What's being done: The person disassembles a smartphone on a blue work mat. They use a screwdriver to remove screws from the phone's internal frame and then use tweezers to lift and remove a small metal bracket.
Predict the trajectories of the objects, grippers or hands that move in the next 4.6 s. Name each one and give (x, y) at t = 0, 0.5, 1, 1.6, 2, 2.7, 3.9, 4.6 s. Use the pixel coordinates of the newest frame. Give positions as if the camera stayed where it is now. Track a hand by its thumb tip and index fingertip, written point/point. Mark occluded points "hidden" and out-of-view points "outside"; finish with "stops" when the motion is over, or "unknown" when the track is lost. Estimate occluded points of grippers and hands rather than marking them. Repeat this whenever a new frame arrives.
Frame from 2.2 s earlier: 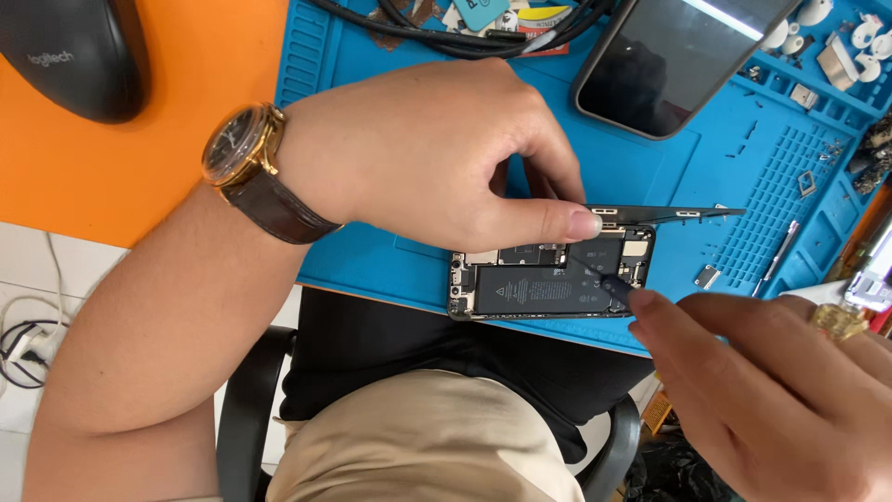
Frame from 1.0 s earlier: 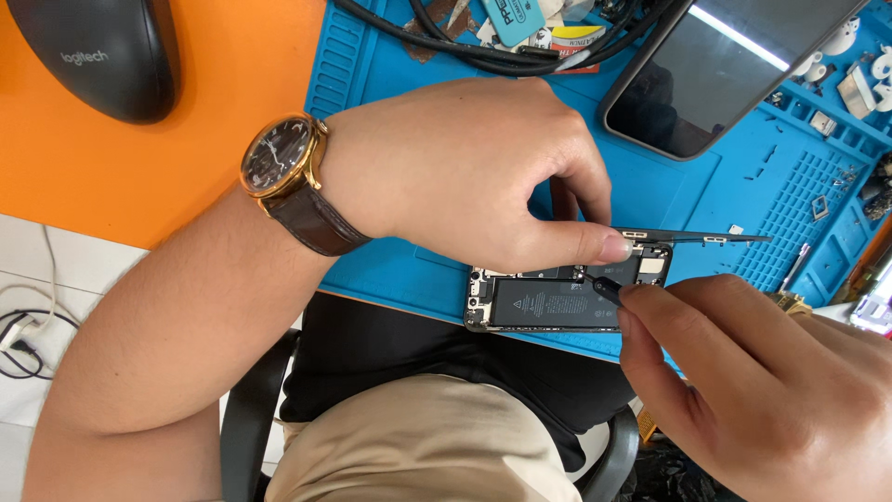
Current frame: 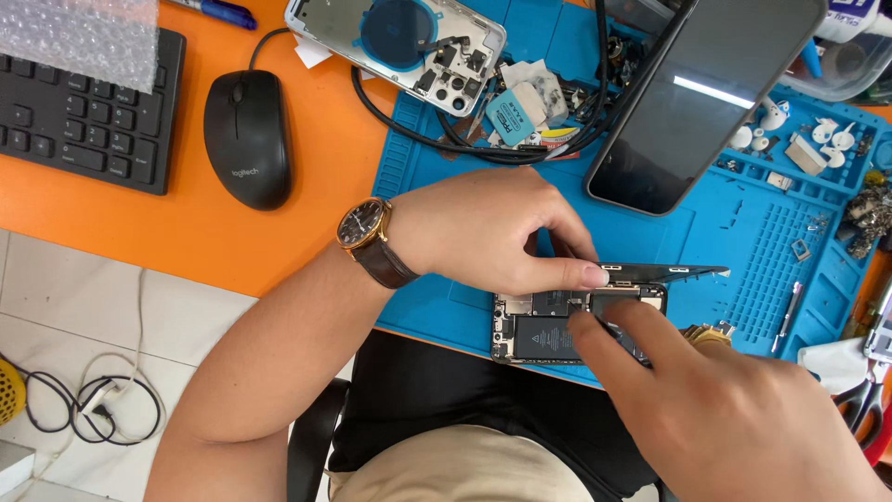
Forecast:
blue precision screwdriver: (619, 335) (779, 414) (762, 360) (762, 349) (745, 392) (594, 336) (616, 370) (783, 367)
opened smartphone with hinged-up screen: (580, 310) (580, 313) (596, 315) (598, 316) (590, 310) (565, 310) (567, 309) (609, 323)
left hand: (603, 282)/(593, 286) (595, 283)/(588, 291) (586, 279)/(591, 273) (585, 283)/(588, 278) (590, 279)/(585, 273) (590, 278)/(575, 295) (588, 275)/(580, 284) (594, 285)/(592, 274)
right hand: (632, 382)/(586, 337) (738, 424)/(767, 387) (761, 373)/(759, 319) (772, 369)/(757, 294) (737, 411)/(768, 397) (600, 349)/(617, 349) (597, 458)/(596, 381) (782, 366)/(768, 309)

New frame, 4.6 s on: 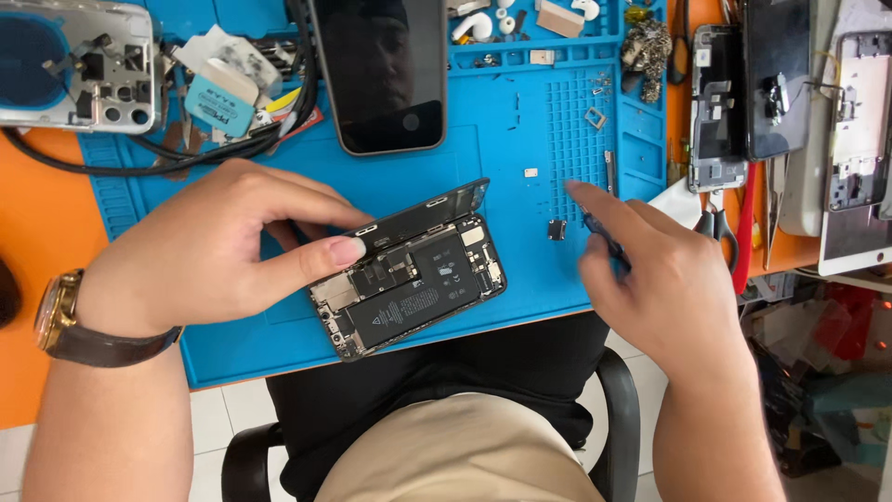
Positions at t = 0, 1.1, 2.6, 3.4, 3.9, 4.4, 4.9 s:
blue precision screwdriver: (605, 240) (413, 302) (405, 320) (619, 248) (583, 227) (594, 230) (483, 292)
opened smartphone with hinged-up screen: (408, 278) (350, 292) (336, 291) (369, 283) (388, 275) (382, 276) (368, 284)
left hand: (362, 251)/(383, 233) (335, 248)/(361, 255) (336, 248)/(345, 270) (350, 245)/(376, 242) (352, 246)/(377, 236) (350, 248)/(378, 234) (351, 242)/(371, 245)
right hand: (604, 239)/(575, 190) (430, 326)/(430, 307) (453, 377)/(366, 329) (618, 276)/(626, 232) (591, 238)/(565, 188) (603, 247)/(579, 179) (485, 318)/(492, 289)

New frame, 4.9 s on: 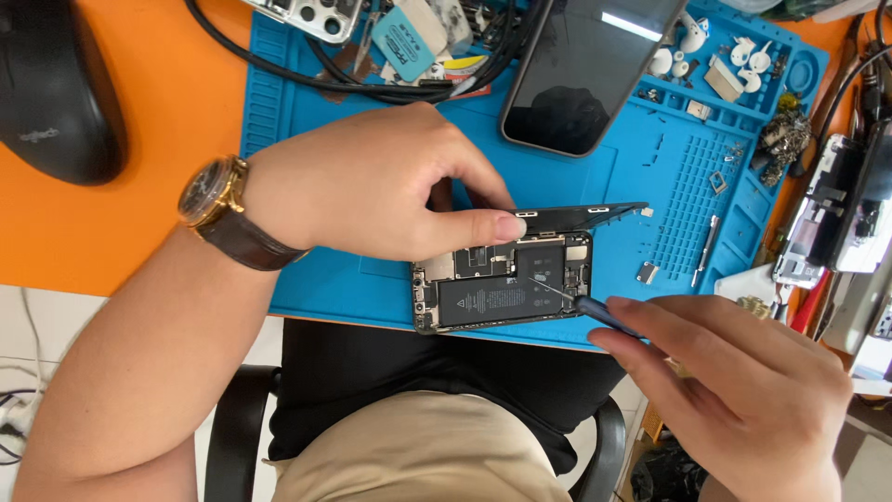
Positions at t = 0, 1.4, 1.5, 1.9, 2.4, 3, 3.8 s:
blue precision screwdriver: (608, 317) (494, 276) (515, 283) (594, 311) (682, 342) (676, 287) (675, 284)
opened smartphone with hinged-up screen: (505, 273) (465, 268) (452, 277) (450, 275) (459, 271) (511, 272) (505, 268)
left hand: (517, 230)/(509, 236) (520, 223)/(426, 241) (520, 221)/(421, 233) (519, 223)/(418, 231) (517, 216)/(406, 221) (509, 221)/(512, 226) (508, 220)/(510, 228)
right hand: (599, 342)/(621, 317) (515, 312)/(476, 278) (510, 330)/(463, 278) (509, 315)/(466, 281) (652, 358)/(684, 312) (677, 301)/(671, 240) (684, 305)/(676, 232)

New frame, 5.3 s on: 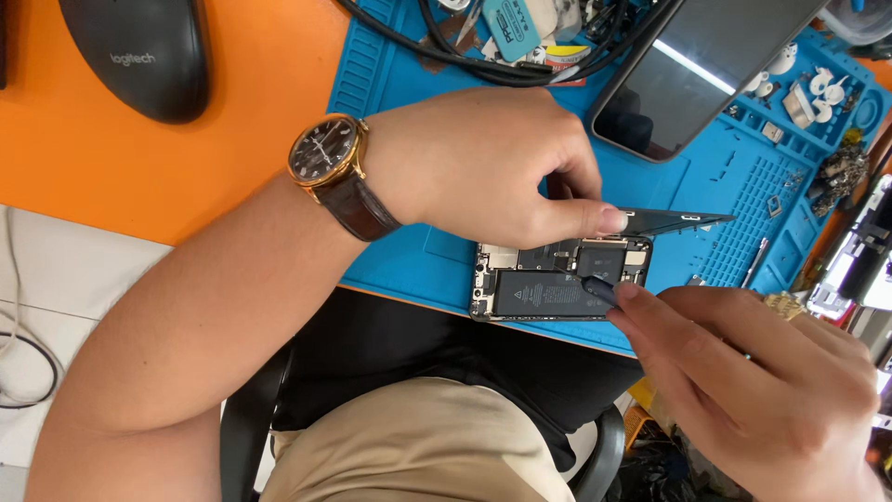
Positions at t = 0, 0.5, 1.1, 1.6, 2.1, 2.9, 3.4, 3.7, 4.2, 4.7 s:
blue precision screwdriver: (608, 294) (582, 266) (574, 263) (566, 260) (563, 263) (745, 369) (740, 309) (736, 301) (736, 305) (866, 384)
opened smartphone with hinged-up screen: (563, 271) (556, 269) (555, 271) (556, 271) (552, 270) (560, 268) (592, 270) (587, 268) (590, 267) (568, 267)
left hand: (622, 221)/(518, 215) (624, 218)/(516, 201) (626, 220)/(517, 207) (627, 212)/(523, 228) (627, 210)/(521, 214) (619, 213)/(510, 208) (604, 211)/(577, 237) (596, 209)/(566, 231) (604, 210)/(579, 232) (569, 205)/(546, 229)
right hand: (625, 323)/(634, 303) (601, 289)/(597, 282) (588, 287)/(588, 279) (597, 261)/(594, 250) (586, 291)/(589, 285) (711, 394)/(747, 357) (743, 327)/(739, 271) (742, 317)/(735, 256) (744, 324)/(739, 252) (864, 393)/(869, 377)

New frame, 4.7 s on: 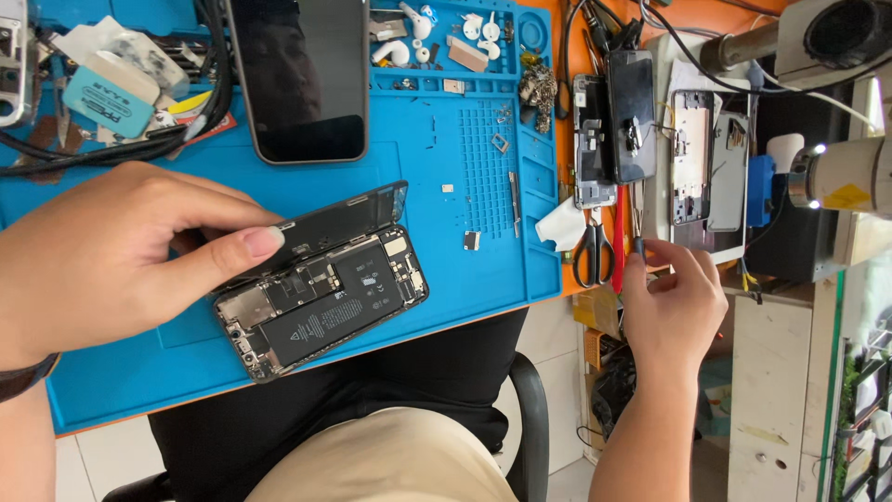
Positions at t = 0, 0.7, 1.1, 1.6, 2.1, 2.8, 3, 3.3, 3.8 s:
blue precision screwdriver: (638, 251) (614, 228) stops
opened smartphone with hinged-up screen: (321, 290) (303, 289) (267, 297) (265, 303) (258, 304) (253, 307) (260, 306) (264, 302) (267, 302)
left hand: (274, 240)/(288, 264) (276, 229)/(294, 250) (291, 225)/(193, 283) (289, 224)/(188, 276) (293, 226)/(191, 283) (288, 225)/(172, 269) (299, 226)/(181, 275) stops
right hand: (640, 259)/(640, 243) (367, 285)/(359, 269) (324, 286)/(316, 263) (326, 289)/(322, 267) (322, 289)/(311, 269) (343, 295)/(327, 257) (367, 334)/(334, 275) (367, 341)/(333, 284) (371, 344)/(332, 292)

